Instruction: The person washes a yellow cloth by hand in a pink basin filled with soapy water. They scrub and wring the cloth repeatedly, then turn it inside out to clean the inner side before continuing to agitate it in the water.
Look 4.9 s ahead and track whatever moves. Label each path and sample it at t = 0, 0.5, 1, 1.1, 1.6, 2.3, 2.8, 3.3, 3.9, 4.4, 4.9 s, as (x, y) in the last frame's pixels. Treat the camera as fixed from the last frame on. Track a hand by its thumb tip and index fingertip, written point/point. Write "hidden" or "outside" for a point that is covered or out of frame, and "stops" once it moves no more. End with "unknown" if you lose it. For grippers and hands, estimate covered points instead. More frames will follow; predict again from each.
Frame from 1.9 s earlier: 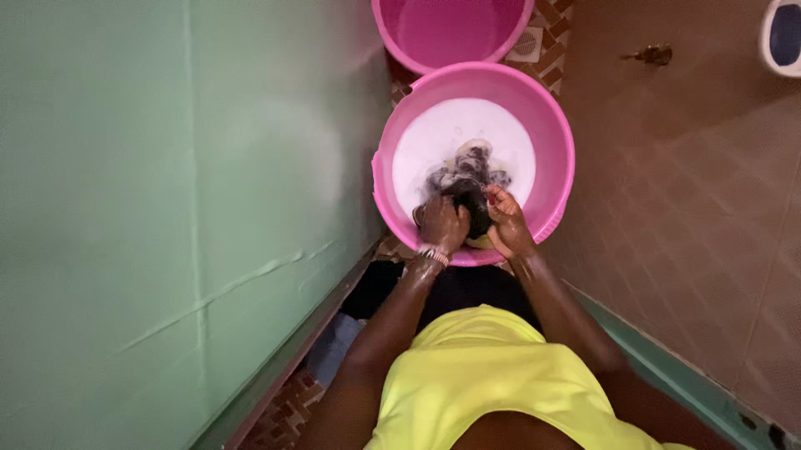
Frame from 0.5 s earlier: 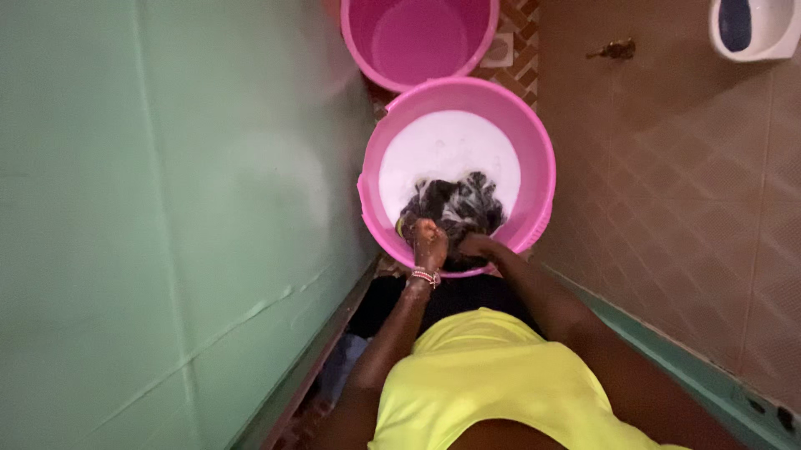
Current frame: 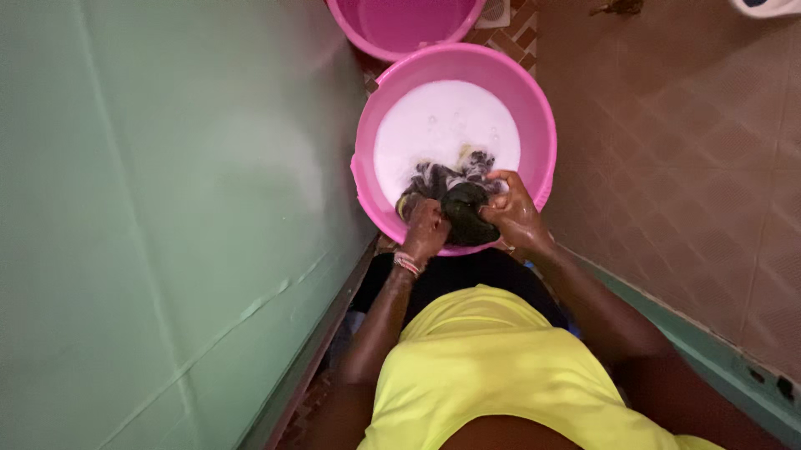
dark green wet cloth with yellow patches: (459, 209) (459, 191) (466, 199) (468, 204) (458, 206) (461, 197) (454, 190) (455, 201) (466, 214) (461, 190) (453, 181)
left hand: (445, 217)/(443, 212) (457, 194)/(452, 180) (467, 183)/(472, 183) (475, 201)/(476, 204) (456, 196)/(451, 192) (452, 190)/(442, 175) (431, 157)/(432, 154) (435, 158)/(431, 154) (460, 174)/(467, 166) (444, 150)/(452, 148) (439, 153)/(441, 153)
right hand: (483, 213)/(489, 176) (471, 243)/(465, 198) (480, 226)/(487, 220) (479, 218)/(490, 213) (475, 202)/(472, 204) (487, 195)/(493, 182) (467, 206)/(467, 184) (464, 188)/(467, 191) (473, 182)/(477, 191) (473, 164)/(481, 152) (476, 175)/(480, 160)

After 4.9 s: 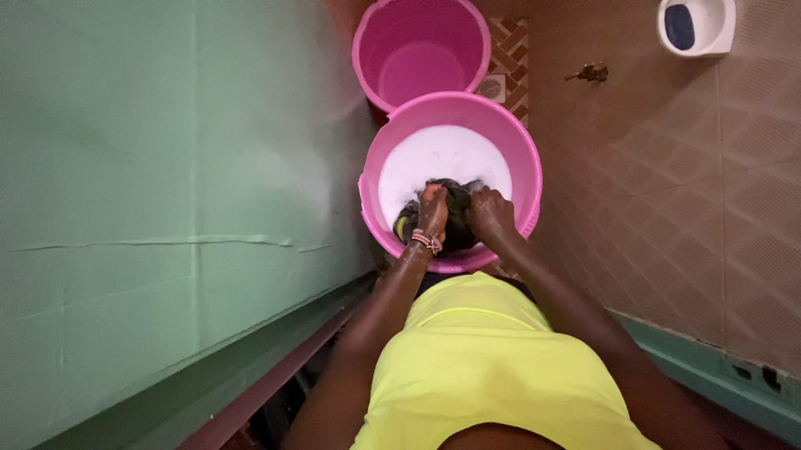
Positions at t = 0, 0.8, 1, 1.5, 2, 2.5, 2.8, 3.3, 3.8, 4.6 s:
dark green wet cloth with yellow patches: (456, 214) (467, 211) (467, 214) (470, 211) (464, 201) (459, 203) (465, 206) (452, 215) (459, 209) (474, 202)
left hand: (444, 189)/(446, 191) (460, 191)/(451, 176) (465, 195)/(464, 184) (465, 198)/(466, 191) (448, 187)/(444, 189) (430, 185)/(435, 186) (455, 202)/(456, 177) (424, 208)/(421, 209) (449, 195)/(456, 194) (469, 203)/(466, 192)
right hand: (476, 206)/(479, 195) (472, 171)/(459, 163) (461, 173)/(458, 173) (479, 186)/(480, 171) (461, 194)/(483, 175) (488, 199)/(483, 178) (480, 205)/(475, 171) (478, 179)/(478, 171) (476, 212)/(477, 199) (496, 202)/(491, 187)

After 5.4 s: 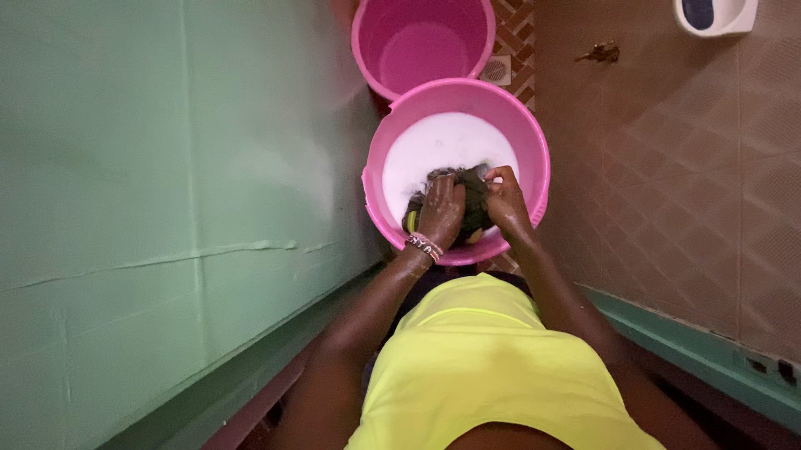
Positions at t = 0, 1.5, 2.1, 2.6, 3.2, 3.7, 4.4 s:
dark green wet cloth with yellow patches: (468, 202) (491, 186) (471, 194) (470, 192) (478, 187) (471, 179) (486, 189)
left hand: (455, 201)/(456, 190) (478, 174)/(465, 151) (453, 179)/(456, 181) (452, 171)/(452, 178) (479, 163)/(458, 142) (471, 138)/(472, 157) (480, 197)/(471, 172)
right hand: (490, 200)/(489, 177) (500, 161)/(496, 169) (486, 155)/(487, 163) (468, 194)/(494, 200) (494, 179)/(499, 188) (478, 153)/(477, 149) (501, 191)/(514, 176)

